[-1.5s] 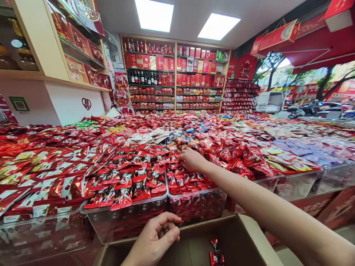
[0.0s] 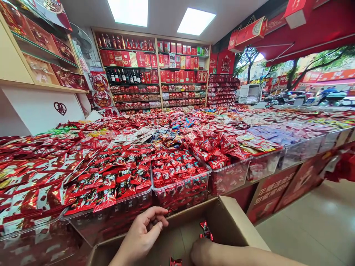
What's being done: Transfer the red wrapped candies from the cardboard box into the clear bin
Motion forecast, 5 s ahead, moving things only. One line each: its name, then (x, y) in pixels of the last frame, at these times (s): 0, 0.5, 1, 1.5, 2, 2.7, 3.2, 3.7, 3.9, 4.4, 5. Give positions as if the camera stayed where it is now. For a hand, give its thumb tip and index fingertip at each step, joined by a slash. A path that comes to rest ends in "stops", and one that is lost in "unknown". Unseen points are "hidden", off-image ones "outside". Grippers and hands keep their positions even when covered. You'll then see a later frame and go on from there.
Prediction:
red wrapped candy with blue patch: hidden hidden (167, 227) (176, 213) (174, 216) (172, 218) (170, 216) (167, 210) (172, 156) hidden hidden
left hand: (163, 222)/(168, 214) (162, 223)/(167, 215) (170, 225)/(175, 211) (170, 220)/(173, 209) (168, 220)/(171, 215) (170, 219)/(171, 210) (169, 222)/(169, 216) (161, 214)/(166, 217) (162, 215)/(167, 214) (165, 219)/(167, 218) (167, 219)/(168, 218)
right hand: outside (192, 251)/(200, 251) (170, 220)/(175, 219) (177, 222)/(177, 211) (182, 222)/(177, 217) (176, 221)/(178, 208) (173, 232)/(172, 211) (180, 208)/(172, 204) (176, 157)/(174, 159) (173, 153)/(172, 156) (167, 210)/(161, 215)

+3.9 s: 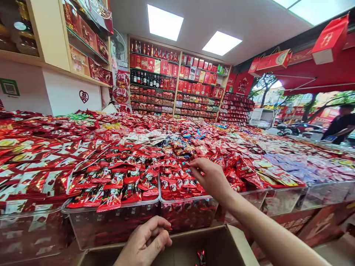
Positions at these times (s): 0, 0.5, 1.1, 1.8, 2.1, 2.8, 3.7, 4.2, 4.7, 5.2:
red wrapped candy: hidden hidden hidden hidden hidden (179, 240) (176, 241) (174, 233) (184, 237) (176, 162)
left hand: (169, 232)/(171, 231) (171, 237)/(171, 236) (171, 238)/(172, 236) (173, 238)/(172, 235) (169, 231)/(170, 230) (173, 239)/(173, 242) (169, 232)/(174, 224) (171, 238)/(175, 226) (170, 232)/(173, 232) (170, 236)/(172, 234)
right hand: (192, 168)/(189, 169) (184, 162)/(182, 165) (178, 228)/(169, 232) unknown

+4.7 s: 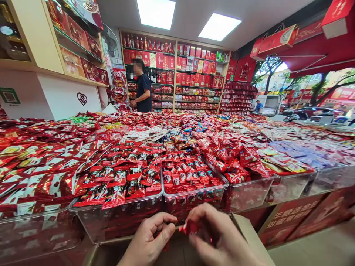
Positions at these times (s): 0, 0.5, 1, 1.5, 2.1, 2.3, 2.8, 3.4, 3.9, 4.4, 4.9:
red wrapped candy: (187, 229) (177, 157) hidden hidden hidden hidden hidden hidden hidden hidden hidden
red wrapped candy with blue patch: (165, 245) (161, 241) (161, 242) (161, 240) (163, 234) (169, 226) (172, 221) (171, 222) (174, 226) (181, 234) (179, 236)
left hand: (175, 225)/(178, 224) (175, 229)/(177, 226) (176, 230)/(177, 227) (176, 230)/(177, 226) (165, 224)/(175, 218) (171, 229)/(175, 213) (173, 227)/(174, 212) (172, 227)/(173, 212) (178, 235)/(175, 209) (177, 235)/(177, 219) (176, 235)/(178, 222)
right hand: (192, 232)/(190, 227) (182, 165)/(180, 166) (178, 163)/(172, 165) (171, 166)/(164, 167) (182, 164)/(177, 164) (187, 210)/(181, 210) (200, 164)/(192, 163) (190, 166)/(190, 168) (188, 234)/(184, 223) (195, 239)/(189, 237) (185, 255)/(181, 242)

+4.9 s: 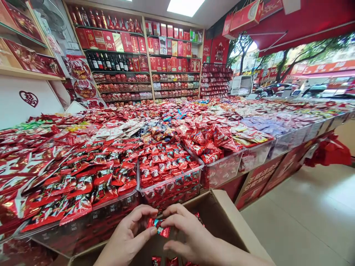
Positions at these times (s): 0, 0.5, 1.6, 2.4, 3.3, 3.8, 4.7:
red wrapped candy with blue patch: (159, 227) (172, 142) hidden hidden hidden hidden hidden
left hand: (156, 227)/(158, 214) (149, 217)/(153, 209) (149, 217)/(153, 211) (148, 217)/(153, 211) (148, 216)/(152, 211) (143, 214)/(153, 212) (157, 217)/(160, 201)
right hand: (164, 242)/(161, 232) (177, 143)/(176, 144) (175, 149)/(174, 150) (175, 152)/(172, 154) unknown

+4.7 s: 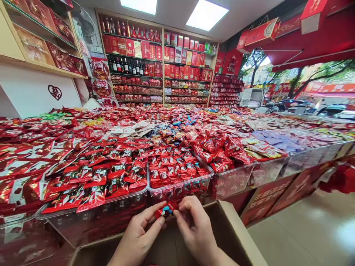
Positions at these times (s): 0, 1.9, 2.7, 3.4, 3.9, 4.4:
red wrapped candy with blue patch: (166, 211) (179, 152) hidden hidden hidden hidden
red wrapped candy with white print: hidden hidden hidden (175, 228) (175, 233) (173, 215)
left hand: (164, 218)/(168, 202) (164, 224)/(166, 217) (163, 220)/(165, 214) (170, 224)/(173, 218) (169, 225)/(172, 224) (160, 215)/(168, 216)
right hand: (178, 214)/(177, 214) (187, 160)/(180, 163) outside (180, 261)/(180, 239) (177, 235)/(176, 243) (185, 217)/(178, 216)

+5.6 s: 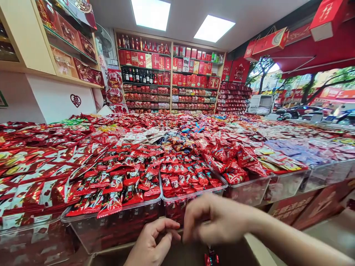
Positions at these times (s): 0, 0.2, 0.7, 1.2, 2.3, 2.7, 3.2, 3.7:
red wrapped candy with white print: hidden hidden hidden hidden (186, 254) (183, 254) (196, 201) (185, 154)
left hand: (174, 234)/(180, 229) (175, 235)/(178, 228) (176, 235)/(179, 228) (179, 236)/(182, 226) (184, 240)/(189, 232) (180, 234)/(184, 224) (177, 228)/(180, 223) (176, 234)/(181, 231)

